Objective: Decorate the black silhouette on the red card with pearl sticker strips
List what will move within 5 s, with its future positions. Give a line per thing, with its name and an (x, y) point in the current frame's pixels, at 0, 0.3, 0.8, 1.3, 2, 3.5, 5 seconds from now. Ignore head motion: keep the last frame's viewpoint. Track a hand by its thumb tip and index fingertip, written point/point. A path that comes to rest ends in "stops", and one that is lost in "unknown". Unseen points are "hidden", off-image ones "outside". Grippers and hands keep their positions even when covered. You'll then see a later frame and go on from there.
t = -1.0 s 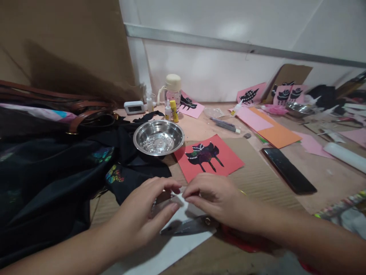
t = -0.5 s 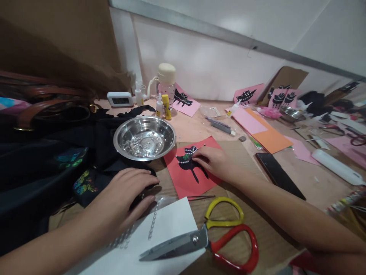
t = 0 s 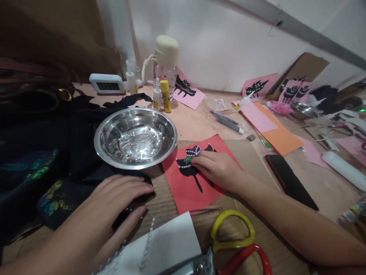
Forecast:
scissors with red and yellow handles: (203, 266) (203, 266) (203, 266) (203, 266) (203, 266) hidden (204, 202)
clear sheet of pearl stickers: (134, 246) (134, 246) (134, 246) (134, 246) (116, 257) hidden (147, 274)
left hand: (138, 206)/(152, 191) (139, 206)/(153, 192) (136, 208)/(151, 193) (138, 208)/(152, 192) (130, 200)/(146, 197) (209, 244)/(192, 240) (177, 221)/(171, 227)
right hand: (196, 164)/(192, 165) (198, 165)/(192, 166) (200, 164)/(194, 164) (200, 170)/(192, 167) (230, 218)/(212, 214) unknown

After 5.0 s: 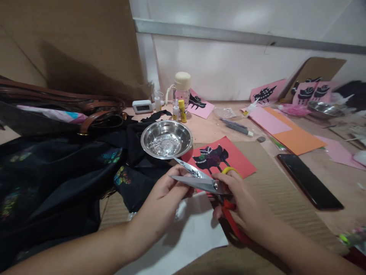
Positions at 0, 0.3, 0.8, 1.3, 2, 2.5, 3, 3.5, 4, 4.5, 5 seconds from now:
scissors with red and yellow handles: (216, 186) (216, 186) (228, 180) (234, 229) (229, 231) stops
clear sheet of pearl stickers: (181, 206) (181, 208) (179, 205) (182, 202) (161, 208) (159, 203) (167, 185) stops
left hand: (196, 178)/(192, 185) (196, 179)/(194, 184) (193, 173)/(190, 185) (196, 169)/(193, 180) (209, 195)/(210, 203) (210, 203)/(210, 206) (211, 212)/(210, 199) (209, 212)/(205, 193) (204, 196)/(207, 191) (201, 197)/(207, 193) (202, 199)/(207, 192)
right hand: (217, 201)/(211, 177) (223, 201)/(212, 178) (228, 198)/(220, 176) (260, 236)/(233, 218) (212, 201)/(212, 203) (215, 206)/(212, 207) (219, 193)/(216, 194) (209, 160)/(207, 160) (211, 160)/(208, 163) stops

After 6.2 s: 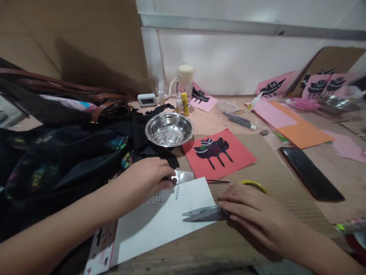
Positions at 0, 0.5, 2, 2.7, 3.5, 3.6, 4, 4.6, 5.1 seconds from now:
clear sheet of pearl stickers: (169, 188) (175, 179) (180, 175) (181, 177) (178, 175) stops
metal tweezers: (218, 181) (218, 181) (191, 188) (193, 188) (190, 187) stops
left hand: (173, 181)/(174, 179) (175, 196)/(173, 174) (176, 187)/(172, 183) (176, 193)/(173, 183) (178, 187)/(172, 184) stops
right hand: (236, 217)/(218, 211) (226, 196)/(215, 192) (195, 186)/(189, 186) (197, 187)/(191, 188) (194, 188)/(192, 189) (194, 188)/(192, 189) stops

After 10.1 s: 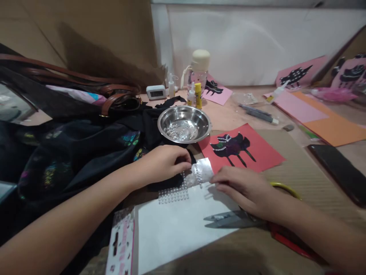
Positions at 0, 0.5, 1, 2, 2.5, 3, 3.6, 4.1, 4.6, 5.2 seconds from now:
clear sheet of pearl stickers: (182, 186) (180, 180) (185, 186) (185, 184) (184, 195) (186, 197) (187, 199) (187, 199) (192, 177) (195, 183)
metal tweezers: (214, 186) (213, 186) (222, 193) (220, 192) (219, 191) (213, 196) (212, 194) (212, 194) (211, 193) (232, 176)
left hand: (191, 165)/(189, 167) (182, 170)/(184, 167) (190, 177)/(187, 171) (189, 177)/(186, 171) (191, 184)/(196, 184) (198, 186)/(199, 184) (197, 186)/(198, 184) (198, 187)/(198, 185) (200, 200)/(199, 210) (197, 195)/(195, 165)
right hand: (218, 184)/(211, 185) (218, 185)/(211, 187) (223, 193)/(216, 196) outside (223, 189)/(218, 188) (216, 197)/(215, 197) (215, 195)/(214, 195) (216, 194)/(214, 194) (217, 193)/(214, 192) (220, 180)/(215, 166)

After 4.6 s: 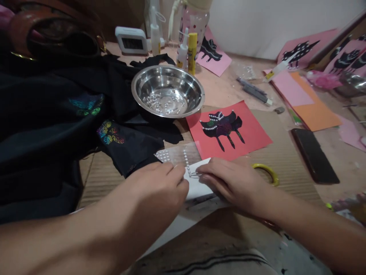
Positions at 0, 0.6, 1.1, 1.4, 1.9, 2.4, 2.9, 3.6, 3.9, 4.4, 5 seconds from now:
clear sheet of pearl stickers: (176, 159) (179, 165) (174, 173) (183, 163) (188, 168) (189, 165) (192, 160) (194, 151) (194, 152) (191, 160) (184, 160)
metal tweezers: (197, 176) (222, 158) (218, 163) (240, 152) (238, 159) (240, 157) (225, 162) (221, 172) (219, 172) (216, 177) (218, 176)
left hand: (183, 185)/(182, 195) (181, 178)/(181, 145) (184, 167)/(194, 137) (188, 142)/(189, 136) (188, 144)/(182, 106) (198, 165)/(202, 153) (198, 167)/(201, 160) (202, 170)/(201, 167) (197, 168)/(197, 167) (192, 164)/(197, 171) (190, 160)/(193, 163)
right hand: (203, 176)/(200, 175) (208, 163)/(203, 147) (204, 172)/(192, 150) (219, 157)/(209, 151) (206, 168)/(211, 167) (208, 162)/(206, 162) (198, 171)/(196, 171) (204, 172)/(194, 173) (202, 174)/(193, 175) (200, 179)/(191, 179) (197, 175)/(186, 172)

